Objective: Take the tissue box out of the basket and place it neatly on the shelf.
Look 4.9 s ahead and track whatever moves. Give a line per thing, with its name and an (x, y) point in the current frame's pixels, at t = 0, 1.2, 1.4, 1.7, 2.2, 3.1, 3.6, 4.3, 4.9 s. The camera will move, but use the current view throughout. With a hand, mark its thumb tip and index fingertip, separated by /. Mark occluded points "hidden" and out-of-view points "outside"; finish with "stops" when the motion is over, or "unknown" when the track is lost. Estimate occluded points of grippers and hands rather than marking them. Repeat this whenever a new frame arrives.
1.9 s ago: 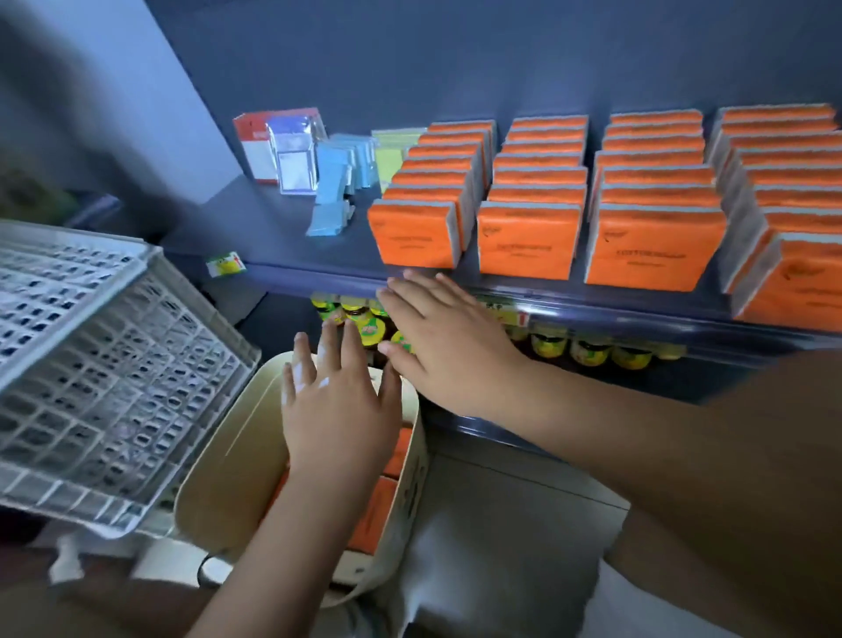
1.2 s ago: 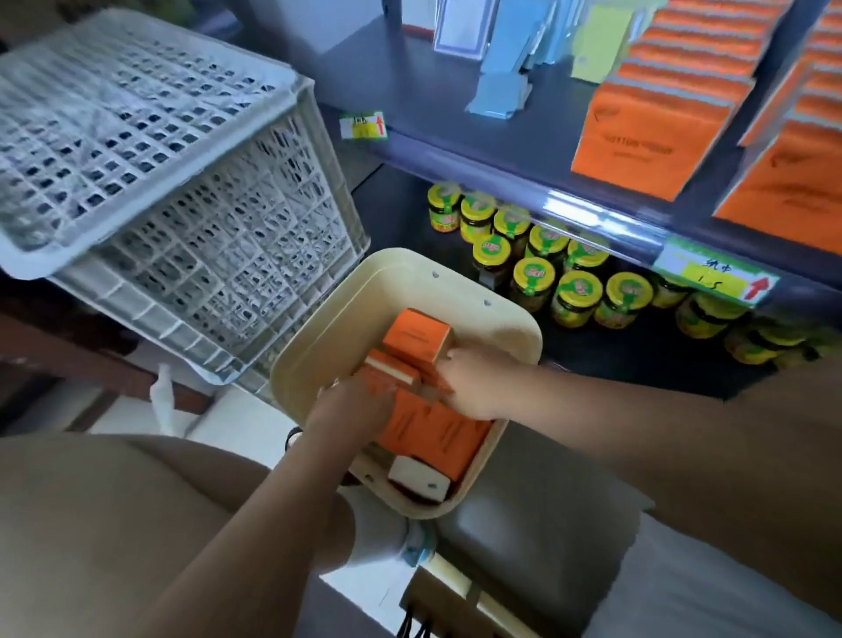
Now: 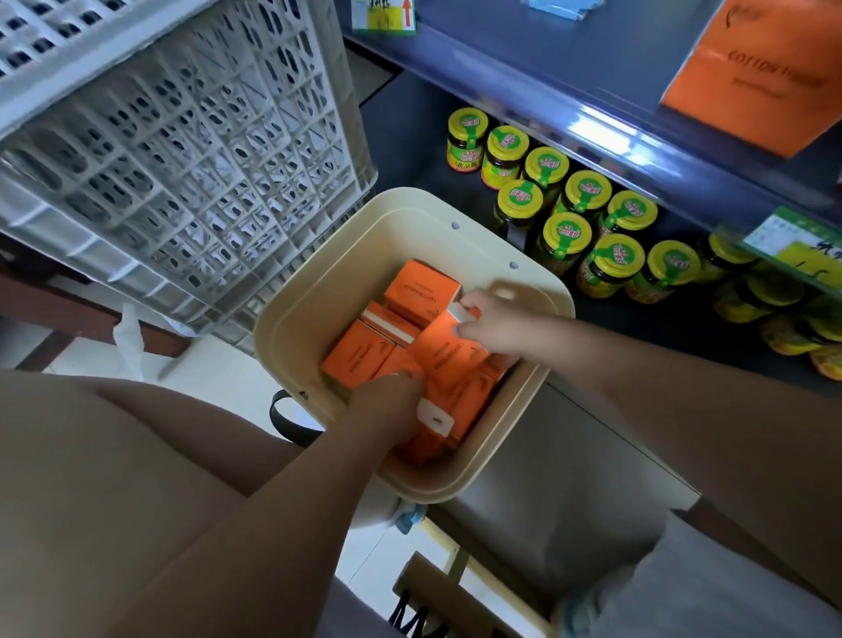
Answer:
orange tissue pack: (450, 349) (637, 78) outside hidden outside outside hidden hidden hidden
orange tissue pack: (432, 424) (612, 233) (756, 212) outside outside outside outside outside outside
left hand: (431, 416)/(424, 396) (558, 249)/(550, 226) (682, 235)/(663, 203) outside/(824, 229) outside outside outside outside outside
right hand: (452, 329)/(460, 311) (636, 121)/(632, 93) outside outside outside outside outside outside outside

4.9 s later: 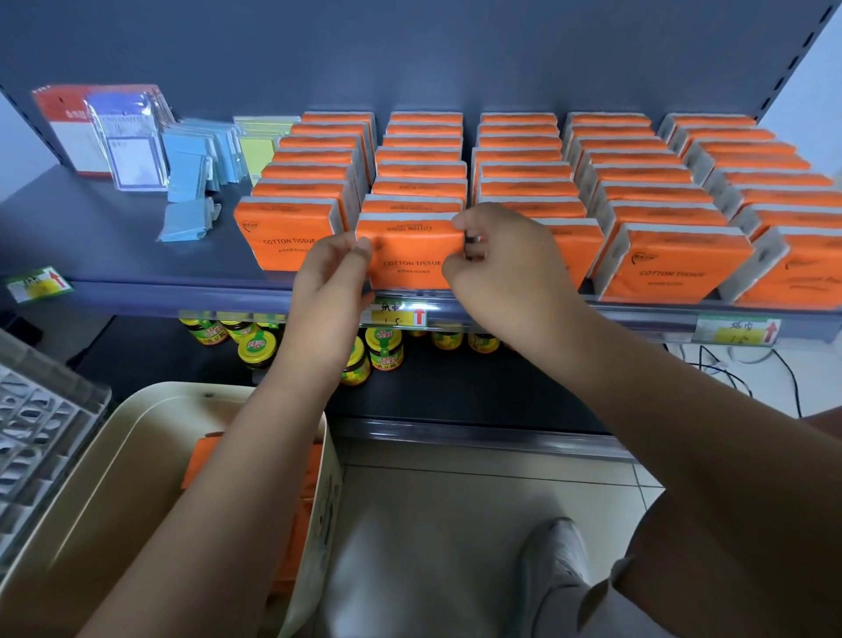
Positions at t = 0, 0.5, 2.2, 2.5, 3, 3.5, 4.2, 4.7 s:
orange tissue pack: (301, 469) (301, 469) (297, 476) (305, 498) (303, 512) (257, 473) (233, 368) (289, 235)
orange tissue pack: hidden hidden (227, 460) (244, 461) (251, 455) (182, 455) (104, 363) (130, 313)
left hand: (362, 240)/(374, 240) (349, 244)/(340, 218) (197, 469)/(196, 476) (224, 458)/(217, 477) (232, 459)/(206, 464) (151, 470)/(147, 456) (68, 337)/(55, 309) (96, 277)/(77, 257)
right hand: (456, 253)/(455, 221) (389, 253)/(403, 219) (274, 464)/(283, 460) (274, 475)/(277, 477) (274, 504)/(258, 490) (216, 453)/(218, 451) (243, 357)/(220, 326) (314, 244)/(305, 214)

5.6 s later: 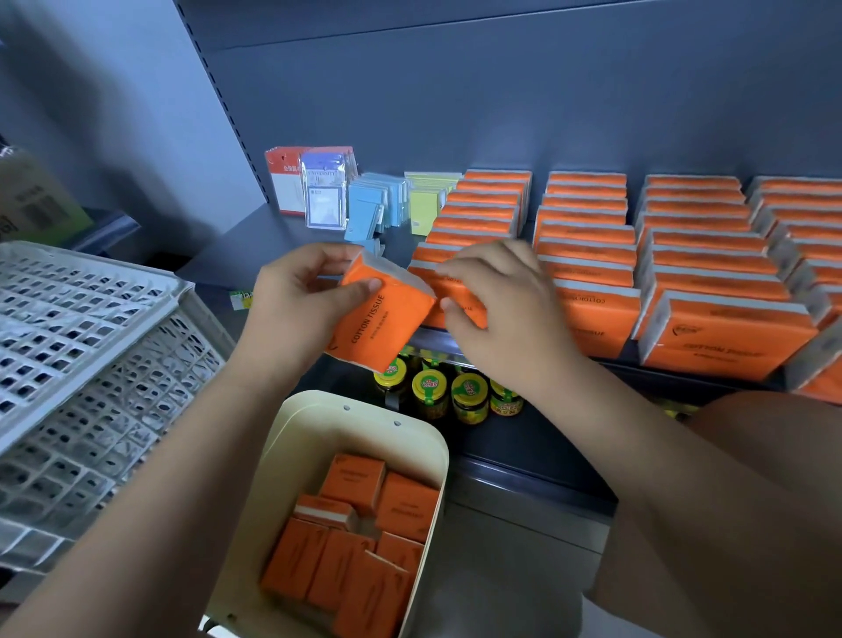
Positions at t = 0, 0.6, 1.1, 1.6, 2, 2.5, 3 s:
orange tissue pack: (379, 312) (458, 226) (512, 127) (500, 145) (502, 147) (500, 145) (499, 140)
left hand: (373, 281)/(365, 254) (446, 216)/(405, 183) (460, 117)/(483, 134) (452, 119)/(477, 151) (469, 124)/(488, 148) (470, 132)/(492, 158) (490, 131)/(497, 165)
right hand: (451, 297)/(442, 266) (493, 242)/(501, 233) (551, 145)/(542, 148) (529, 174)/(517, 165) (529, 182)/(532, 154) (527, 183)/(519, 164) (516, 181)/(510, 163)

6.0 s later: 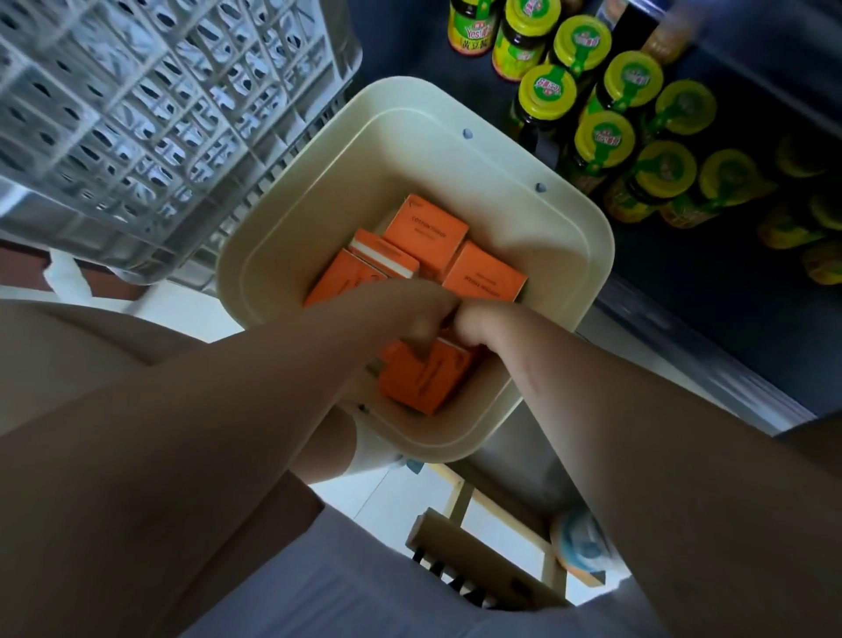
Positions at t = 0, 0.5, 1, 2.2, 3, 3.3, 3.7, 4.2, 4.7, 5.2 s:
orange tissue pack: hidden (376, 320) (386, 274) outside hidden outside outside hidden hidden hidden
orange tissue pack: hidden (433, 356) (450, 290) outside hidden hidden outside outside outside outside

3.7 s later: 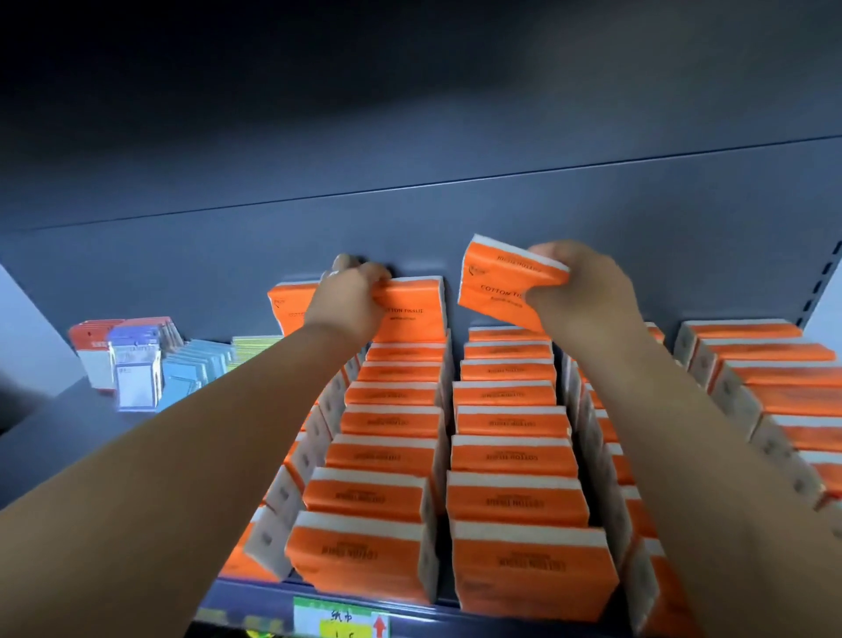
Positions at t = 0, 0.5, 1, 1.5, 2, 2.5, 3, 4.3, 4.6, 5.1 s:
orange tissue pack: (510, 283) (507, 301) stops
left hand: (363, 306)/(386, 278) (437, 288)/(447, 267) (463, 314)/(469, 275) (477, 320)/(483, 283) (459, 335)/(460, 321) (207, 507)/(187, 441) outside outside outside outside
right hand: (542, 277)/(523, 271) (535, 287)/(524, 308) (561, 314)/(562, 311) (541, 313)/(549, 313) (480, 316)/(501, 298) (234, 466)/(267, 398) outside outside outside outside

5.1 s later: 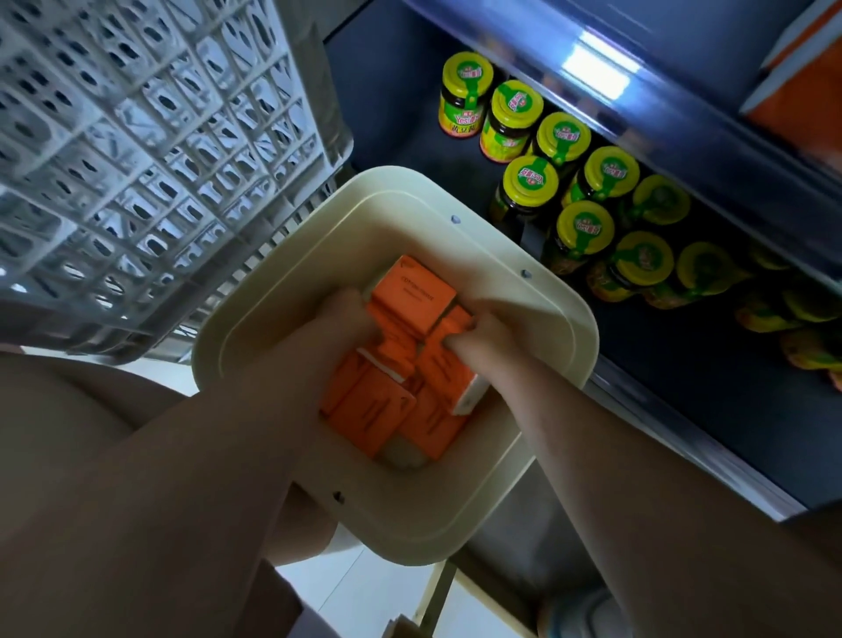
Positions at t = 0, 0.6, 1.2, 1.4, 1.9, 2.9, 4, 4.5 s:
orange tissue pack: (391, 342) (380, 342) (635, 208) hidden hidden outside outside hidden
orange tissue pack: (451, 362) (446, 317) outside hidden hidden outside hidden hidden
left hand: (387, 344)/(364, 317) (406, 320)/(399, 286) (694, 174)/(757, 20) unknown
right hand: (450, 337)/(452, 332) (471, 306)/(477, 301) outside unknown

